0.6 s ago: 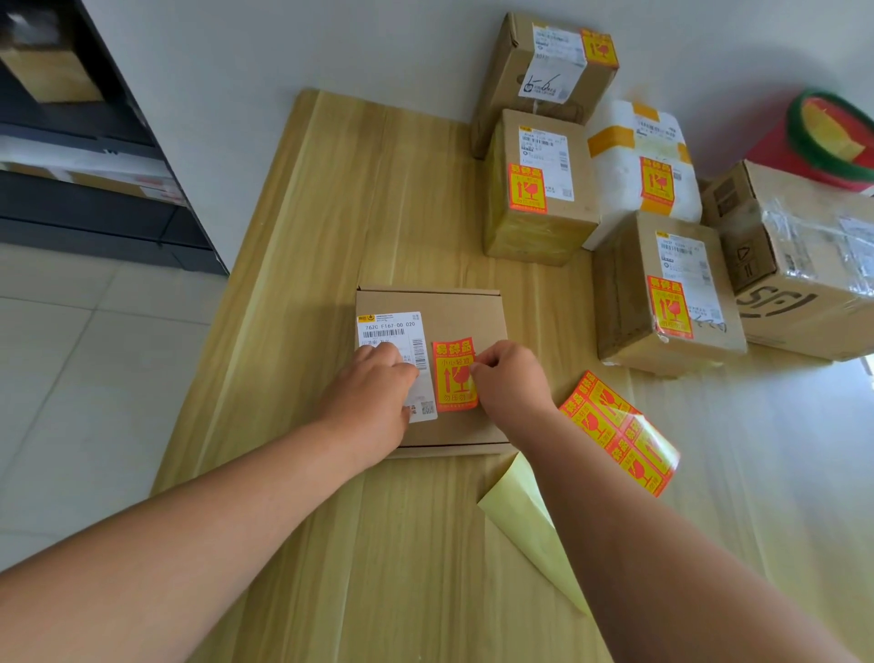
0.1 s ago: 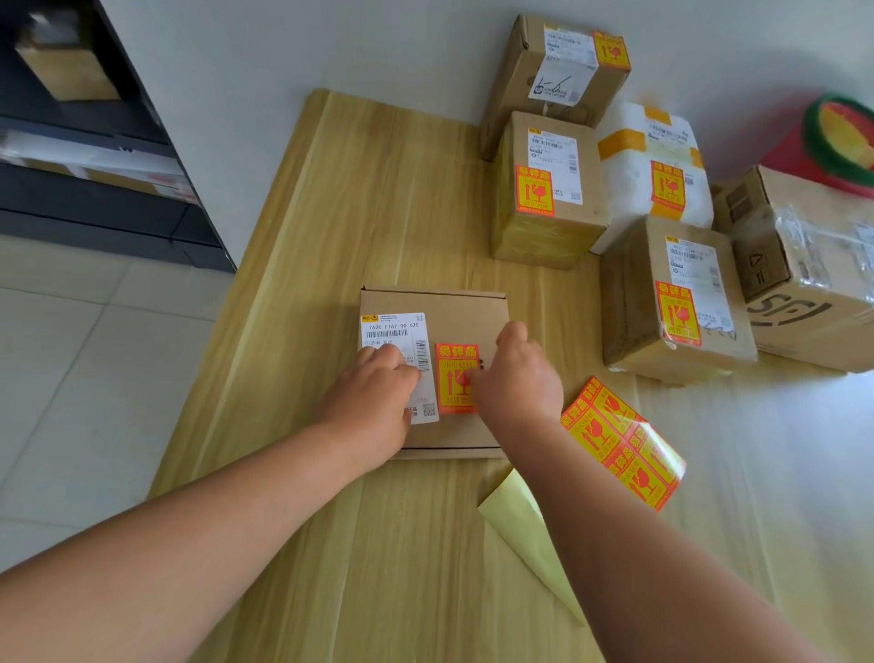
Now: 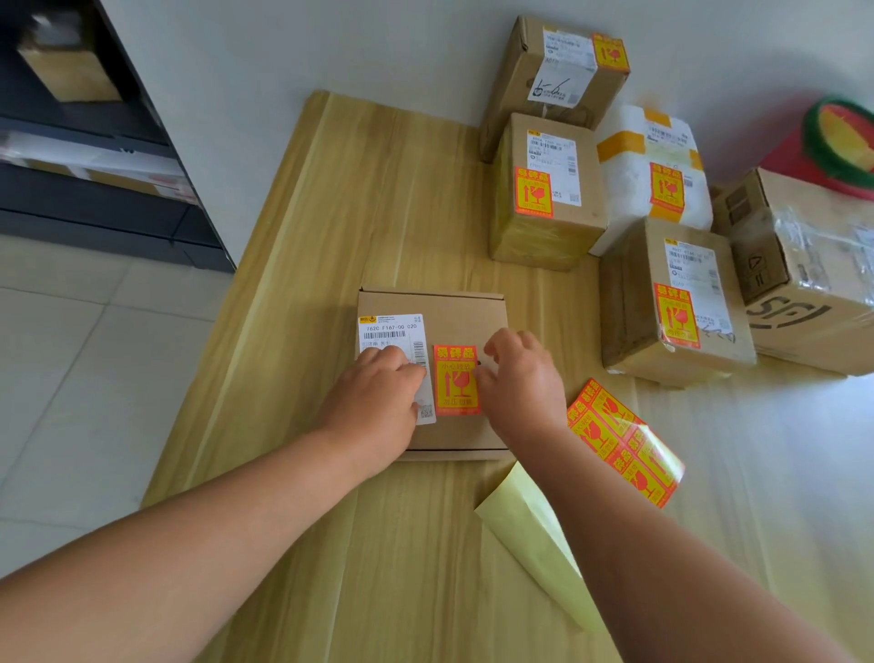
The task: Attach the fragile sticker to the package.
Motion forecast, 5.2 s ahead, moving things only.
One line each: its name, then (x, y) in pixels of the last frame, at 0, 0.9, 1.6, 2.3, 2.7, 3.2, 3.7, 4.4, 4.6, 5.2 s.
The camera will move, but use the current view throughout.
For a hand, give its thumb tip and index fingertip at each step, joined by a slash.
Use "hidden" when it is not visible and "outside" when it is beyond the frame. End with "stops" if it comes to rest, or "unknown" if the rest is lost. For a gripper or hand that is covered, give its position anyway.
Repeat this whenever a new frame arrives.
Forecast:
flat brown cardboard box: (432, 372) (432, 372) (432, 372) (419, 293) (398, 163) (430, 133) stops
red and yellow fragile sticker: (456, 379) (455, 382) (464, 389) (444, 297) (418, 166) (443, 135) stops
yellow sheet of fragile stickers: (587, 476) (587, 476) (587, 476) (587, 476) (587, 476) (587, 476) (587, 476) (587, 476) (587, 476) (633, 517)
left hand: (416, 393)/(420, 371) (456, 397)/(451, 346) (466, 465)/(450, 393) (387, 365)/(346, 337) (362, 210)/(327, 184) (398, 169)/(375, 156) (410, 180)/(373, 119) (552, 396)/(523, 317) (587, 472)/(559, 389) (642, 549)/(626, 463)
right hand: (480, 363)/(489, 350) (459, 407)/(458, 360) (479, 469)/(480, 399) (466, 371)/(490, 327) (432, 230)/(455, 203) (463, 179)/(477, 162) (451, 194)/(480, 147) (579, 425)/(586, 377) (569, 525)/(571, 477) (699, 563)/(707, 525)

